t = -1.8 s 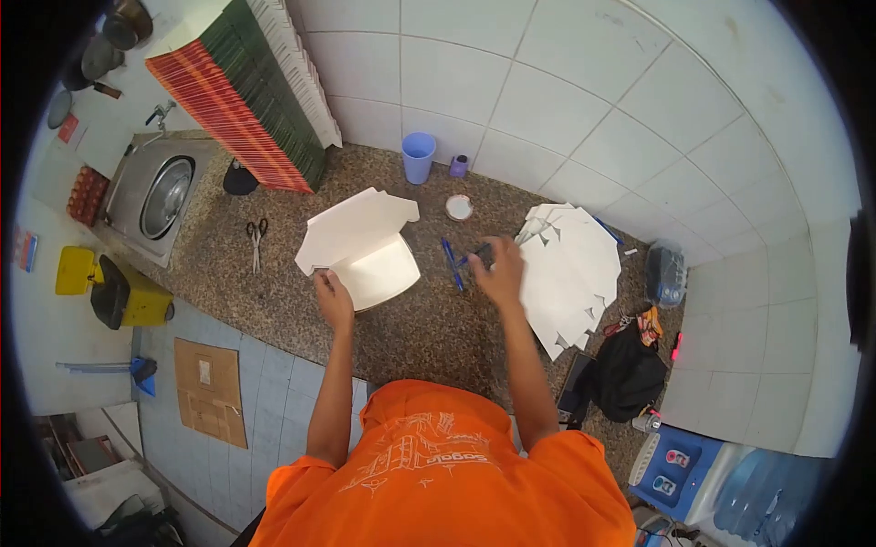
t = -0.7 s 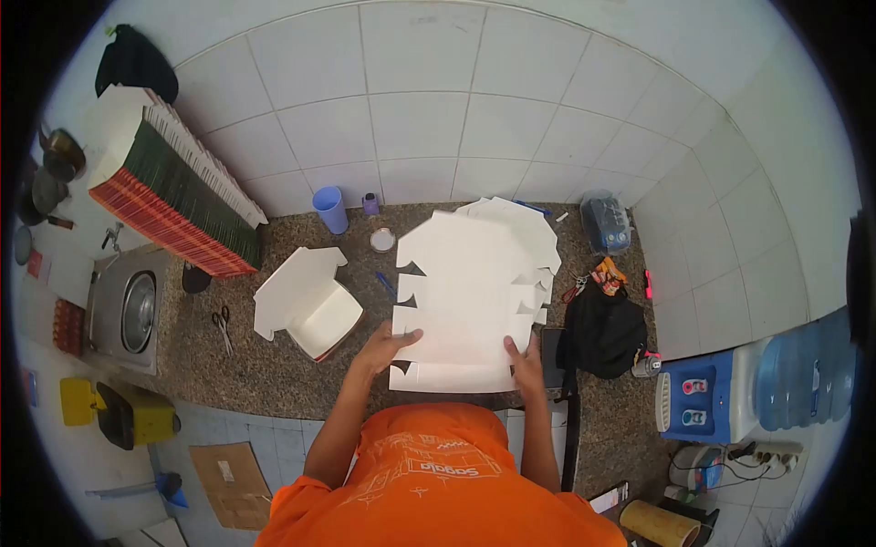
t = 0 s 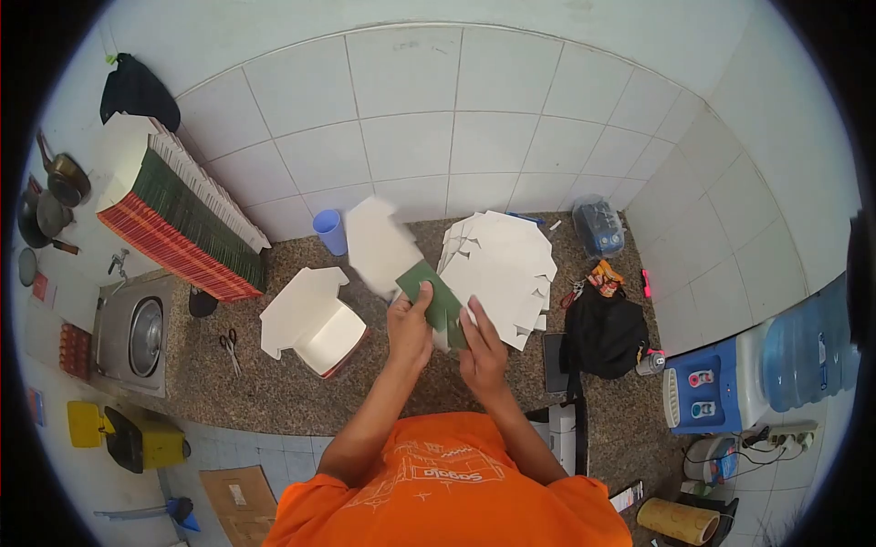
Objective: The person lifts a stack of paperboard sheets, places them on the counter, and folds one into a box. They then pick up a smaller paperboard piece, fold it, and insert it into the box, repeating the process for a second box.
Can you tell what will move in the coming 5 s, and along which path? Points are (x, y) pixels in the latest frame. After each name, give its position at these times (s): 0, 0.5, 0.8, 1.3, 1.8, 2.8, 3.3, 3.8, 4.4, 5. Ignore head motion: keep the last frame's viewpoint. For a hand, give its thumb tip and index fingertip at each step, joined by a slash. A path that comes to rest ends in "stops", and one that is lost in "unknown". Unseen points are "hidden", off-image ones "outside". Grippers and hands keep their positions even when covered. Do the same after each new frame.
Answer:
red and green paperboard box blank: (408, 273) (423, 275) (405, 265) (465, 327) (446, 376) (449, 366) (441, 379) (417, 338) (424, 334) (451, 324)
left hand: (428, 285)/(435, 281) (431, 287)/(439, 277) (430, 284)/(448, 278) (446, 324)/(457, 331) (437, 347)/(441, 333) (437, 381)/(441, 378) (430, 370)/(439, 379) (414, 334)/(414, 318) (419, 325)/(436, 332) (427, 360)/(425, 314)
right hand: (463, 337)/(467, 306) (452, 327)/(457, 296) (457, 325)/(456, 302) (498, 306)/(485, 300) (452, 360)/(453, 346) (462, 333)/(450, 320) (453, 351)/(452, 338) (426, 388)/(434, 368) (439, 340)/(449, 329) (536, 260)/(493, 263)

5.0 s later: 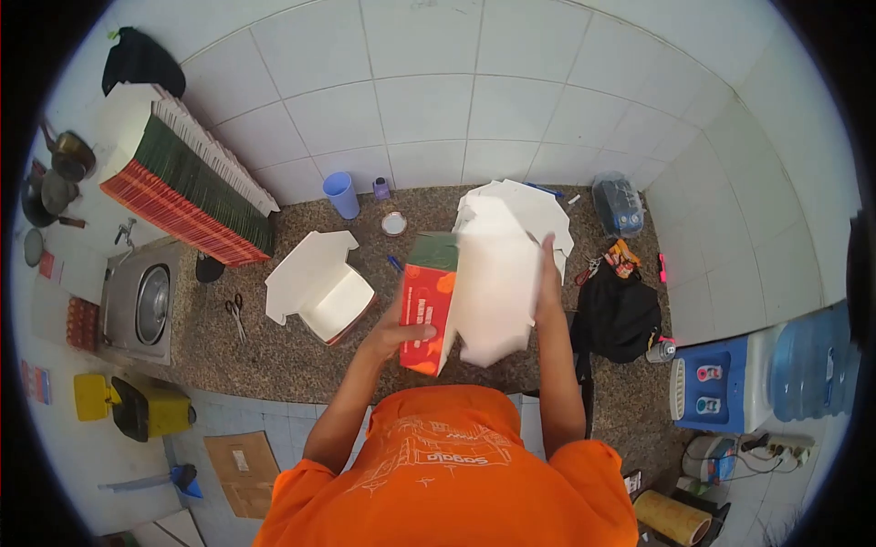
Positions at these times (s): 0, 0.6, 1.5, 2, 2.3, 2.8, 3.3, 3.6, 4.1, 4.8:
red and green paperboard box blank: (463, 294) (439, 279) (322, 285) (329, 285) stops
left hand: (435, 332)/(435, 282) (450, 353)/(415, 278) (335, 344)/(327, 340) (335, 344)/(326, 341) (335, 346)/(327, 344) (331, 346)/(314, 332) (345, 340)/(310, 322) (346, 336)/(312, 321) (292, 308)/(286, 306) (295, 309)/(293, 311)
right hand: (556, 233)/(509, 233) (453, 290)/(445, 281) (360, 265)/(356, 250) (359, 270)/(358, 251) (357, 270)/(358, 250) (329, 341)/(333, 332) (324, 327)/(320, 314) (317, 326)/(323, 315) (347, 260)/(357, 264) (419, 272)/(429, 239)

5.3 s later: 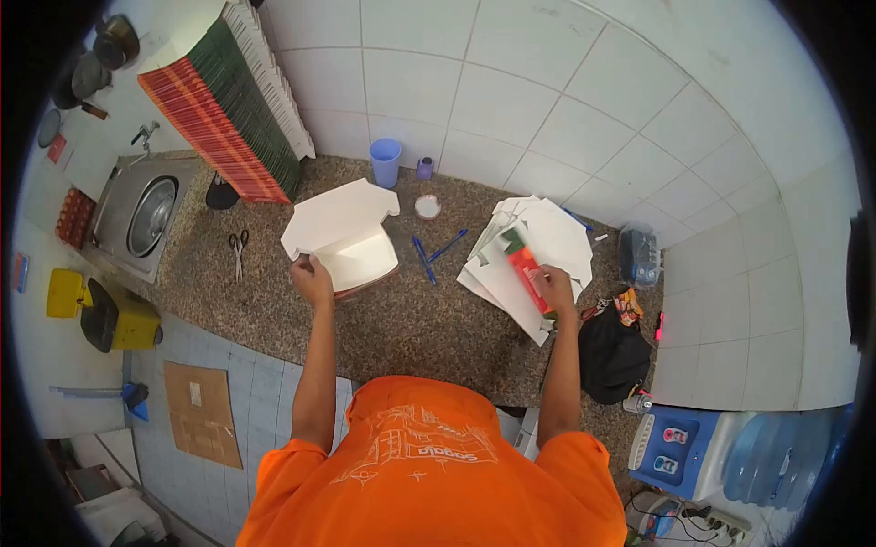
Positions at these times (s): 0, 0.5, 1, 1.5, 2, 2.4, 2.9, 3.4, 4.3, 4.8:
red and green paperboard box blank: (538, 269) (458, 300) (519, 252) (520, 227) (498, 230) (499, 225) (517, 318) hidden hidden (474, 341)
left hand: (308, 258)/(301, 261) (432, 304)/(435, 297) (508, 288)/(505, 274) (537, 269)/(543, 261) (529, 282)/(529, 304) (517, 273)/(524, 288) (509, 325)/(509, 310) (493, 346)/(494, 316) unknown
right hand: (533, 276)/(533, 275) (481, 347)/(490, 331) (478, 343)/(499, 303) (543, 311)/(562, 285) (530, 309)/(547, 280) (515, 315)/(527, 290) (502, 295)/(500, 277) (474, 361)/(487, 324) unknown

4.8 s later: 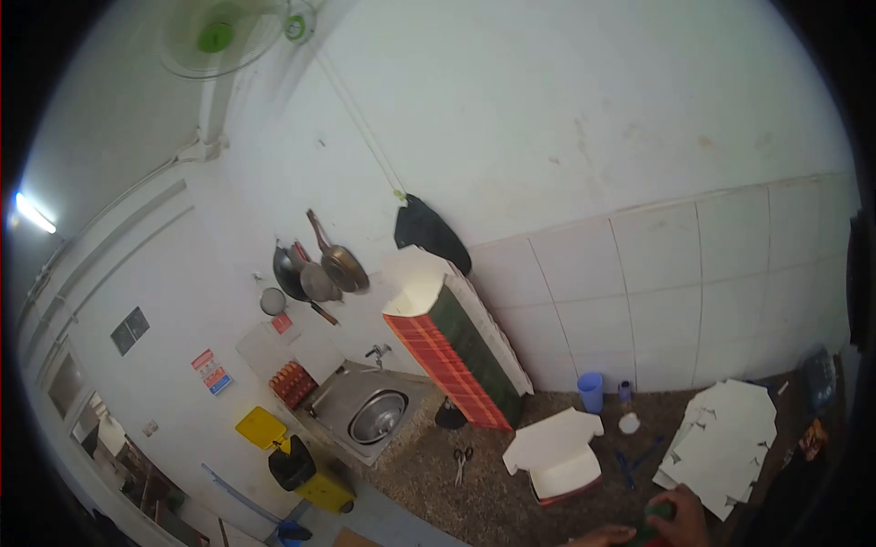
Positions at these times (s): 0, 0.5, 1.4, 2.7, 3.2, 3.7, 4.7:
red and green paperboard box blank: (654, 524) (636, 537) (631, 473) (672, 479) (685, 458) (644, 450) (554, 455)
left hand: outside/(630, 532) (633, 534)/(638, 531) (659, 468)/(660, 478) (640, 526)/(659, 475) (658, 523)/(639, 458) (537, 508)/(545, 486) (548, 504)/(540, 502)
right hand: (649, 521)/(648, 505) (643, 521)/(643, 519) (669, 488)/(675, 464) (746, 438)/(718, 430) (714, 472)/(709, 463) (636, 472)/(631, 470) (590, 448)/(593, 432)

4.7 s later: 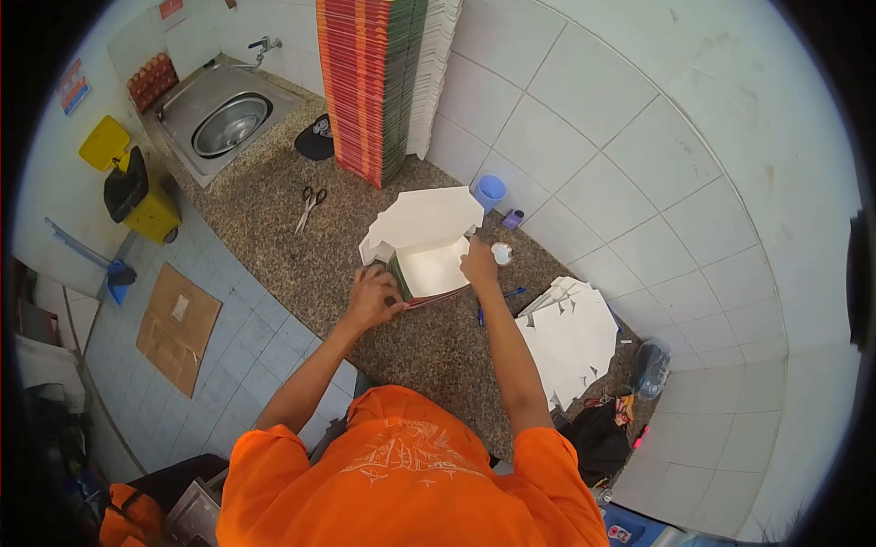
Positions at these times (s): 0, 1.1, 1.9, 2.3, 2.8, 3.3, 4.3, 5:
red and green paperboard box blank: (427, 249) (433, 250) (424, 249) (423, 253) (423, 253) (439, 243) (456, 246) (456, 246)
red and green paperboard box blank: (569, 343) (569, 343) (569, 343) (569, 343) (569, 343) (572, 348) (570, 357) (584, 333)
left hand: (406, 309)/(397, 301) (406, 312)/(396, 273) (396, 265)/(384, 256) (383, 245)/(379, 249) (387, 245)/(381, 251) (402, 239)/(395, 243) (519, 340)/(512, 319) (585, 352)/(589, 353)
right hand: (462, 259)/(472, 244) (403, 277)/(409, 272) (462, 237)/(464, 242) (457, 254)/(461, 258) (483, 279)/(493, 277) (529, 373)/(548, 345) (567, 413)/(569, 405) (588, 386)/(604, 372)

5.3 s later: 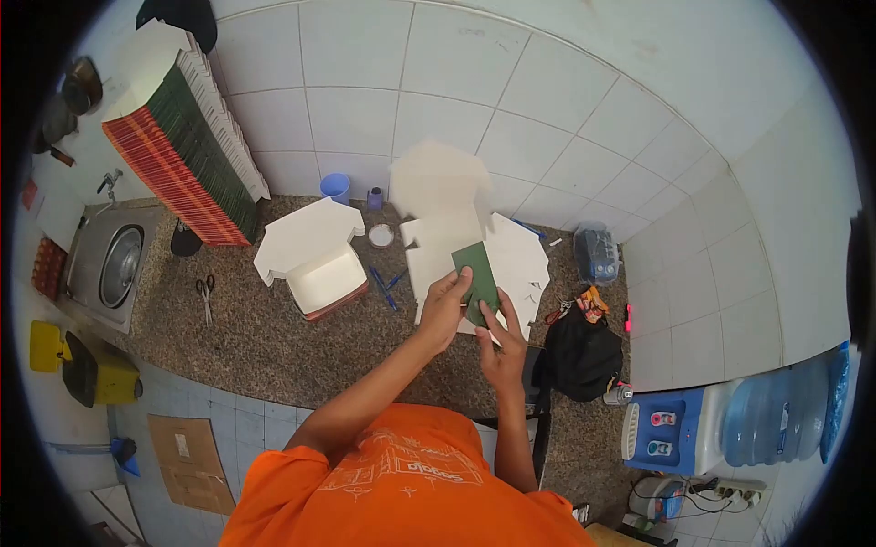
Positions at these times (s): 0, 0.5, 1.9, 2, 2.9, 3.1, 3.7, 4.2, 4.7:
red and green paperboard box blank: (454, 243) (468, 344) (432, 377) (436, 380) (428, 311) (414, 313) (476, 358) (448, 313) (416, 282)
left hand: (466, 268)/(484, 275) (452, 327)/(460, 324) (419, 379)/(421, 388) (423, 379)/(426, 383) (419, 306)/(426, 300) (429, 299)/(437, 310) (435, 316)/(445, 294) (426, 342)/(415, 293) (425, 349)/(408, 291)
right hand: (482, 325)/(485, 302) (511, 323)/(509, 306) (451, 336)/(449, 319) (435, 346)/(430, 327) (425, 368)/(436, 352) (445, 328)/(456, 304) (499, 328)/(511, 312) (504, 309)/(513, 289) (444, 301)/(433, 297)

